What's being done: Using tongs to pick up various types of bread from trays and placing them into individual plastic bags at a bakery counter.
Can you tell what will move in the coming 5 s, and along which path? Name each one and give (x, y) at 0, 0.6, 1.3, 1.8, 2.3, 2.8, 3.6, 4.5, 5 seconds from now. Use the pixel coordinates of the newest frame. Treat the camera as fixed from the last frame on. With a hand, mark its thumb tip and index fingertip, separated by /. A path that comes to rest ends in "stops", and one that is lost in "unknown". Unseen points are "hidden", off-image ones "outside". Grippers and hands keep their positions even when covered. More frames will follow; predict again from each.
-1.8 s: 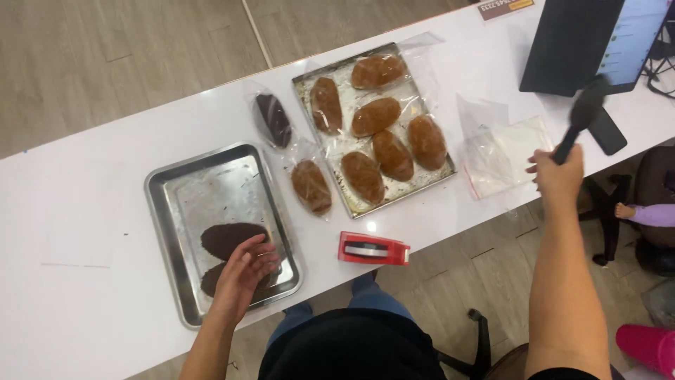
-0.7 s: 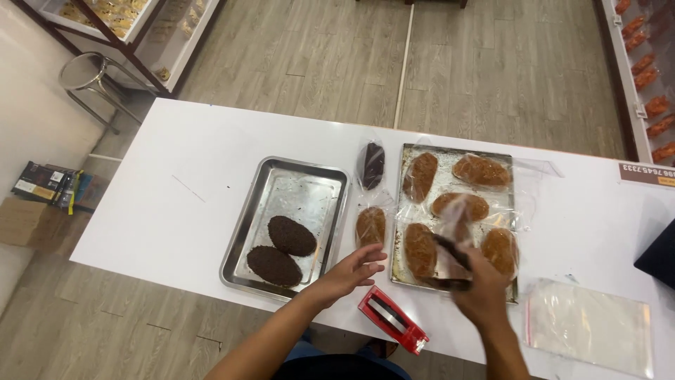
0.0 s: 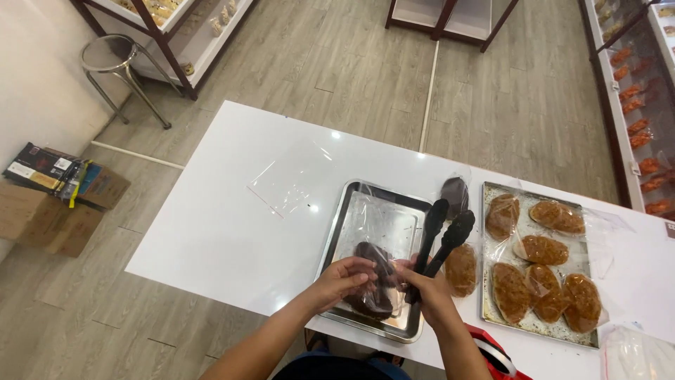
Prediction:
black tongs: (437, 245) (383, 217) (417, 268) (442, 248) (427, 243) (343, 226) (317, 212) (417, 275) (406, 276)
clear plastic bag: (378, 234) (341, 216) (368, 177) (439, 211) (399, 189) (322, 195) (298, 188) (260, 182) (267, 188)
left hand: (367, 279)/(373, 266) (344, 250)/(346, 250) (390, 219)/(386, 219) (435, 261)/(432, 248) (423, 269)/(431, 258) (367, 298)/(373, 282) (275, 215)/(306, 170) (217, 191)/(248, 156) (226, 195)/(259, 160)
right hand: (398, 267)/(410, 261) (371, 243)/(387, 224) (432, 279)/(426, 301) (459, 267)/(448, 283) (440, 267)/(430, 250) (343, 258)/(360, 236) (315, 236)/(338, 209) (411, 293)/(428, 266) (404, 292)/(416, 266)

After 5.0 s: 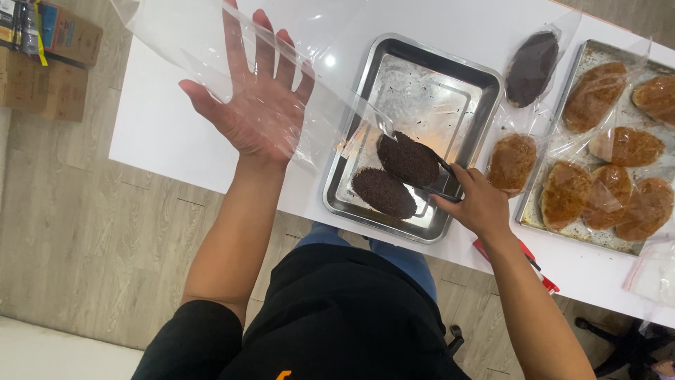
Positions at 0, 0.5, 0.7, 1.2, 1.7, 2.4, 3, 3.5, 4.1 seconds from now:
black tongs: (438, 177) (444, 171) (443, 169) (444, 159) (446, 158) (459, 147) (439, 101) (401, 62) (585, 82)
clear plastic bag: (248, 69) (242, 81) (242, 82) (229, 88) (252, 76) (366, 20) (408, 10) (384, 10) outside
oval chocolate bread: (407, 159) (414, 153) (415, 151) (418, 140) (419, 139) (418, 100) (400, 33) outside outside
left hand: (180, 87)/(229, 12) (172, 97)/(220, 21) (171, 97)/(217, 23) (160, 105)/(206, 32) (186, 91)/(229, 27) (279, 45)/outside (364, 41)/outside (340, 48)/outside (286, 12)/outside
right hand: (432, 197)/(452, 166) (440, 191)/(461, 158) (440, 191)/(458, 159) (445, 181)/(469, 145) (443, 178)/(462, 151) (453, 185)/(481, 142) (425, 140)/(512, 110) (385, 121)/(480, 76) (554, 127)/(542, 120)

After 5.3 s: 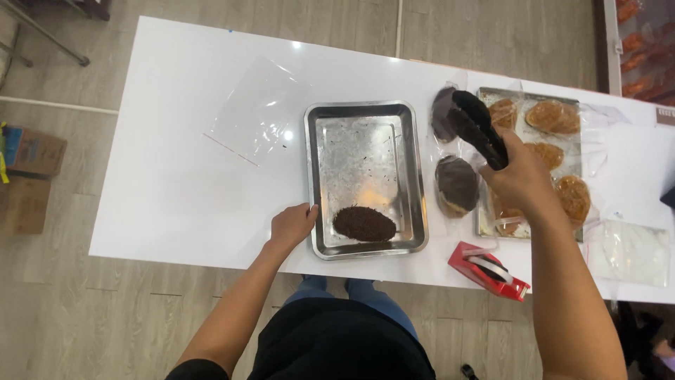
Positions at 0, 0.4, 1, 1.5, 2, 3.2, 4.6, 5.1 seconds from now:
black tongs: (480, 131) (427, 77) (436, 229) (534, 278) (435, 256) outside (624, 378) (640, 336)
clear plastic bag: (457, 177) (422, 118) (408, 118) stops
clear plastic bag: (256, 111) (256, 111) (256, 111) (202, 123) (237, 128) (506, 353) (623, 310) (602, 303)
oval chocolate bread: (457, 182) (420, 112) (408, 109) stops
deep steel tray: (365, 179) (337, 194) stops
left hand: (316, 206)/(307, 225) (288, 225)/(284, 236) (266, 175)/(273, 155) (216, 160)/(209, 163) (254, 182)/(249, 167) outside outside unknown
right hand: (481, 168)/(489, 147) (437, 112)/(446, 99) (435, 258)/(441, 249) (525, 302)/(530, 299) (412, 282)/(417, 271) outside outside/(625, 376) (637, 357)/(642, 330)

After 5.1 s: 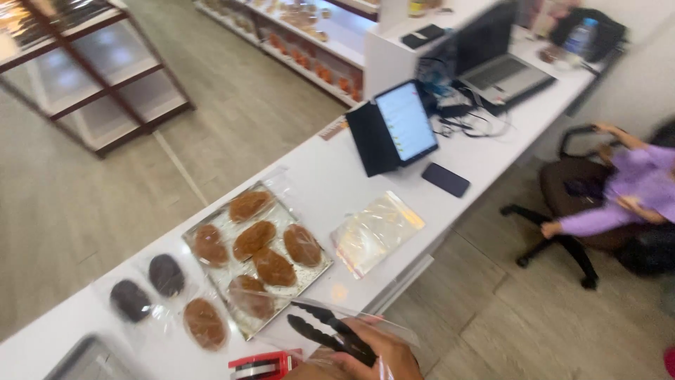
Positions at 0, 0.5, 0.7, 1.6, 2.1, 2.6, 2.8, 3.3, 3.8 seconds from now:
black tongs: (332, 331) (318, 351) outside outside outside outside outside outside outside
clear plastic bag: (316, 322) (312, 333) outside outside outside outside outside outside outside
right hand: (336, 357)/(339, 322) (331, 368)/(323, 373) outside outside outside outside outside outside outside

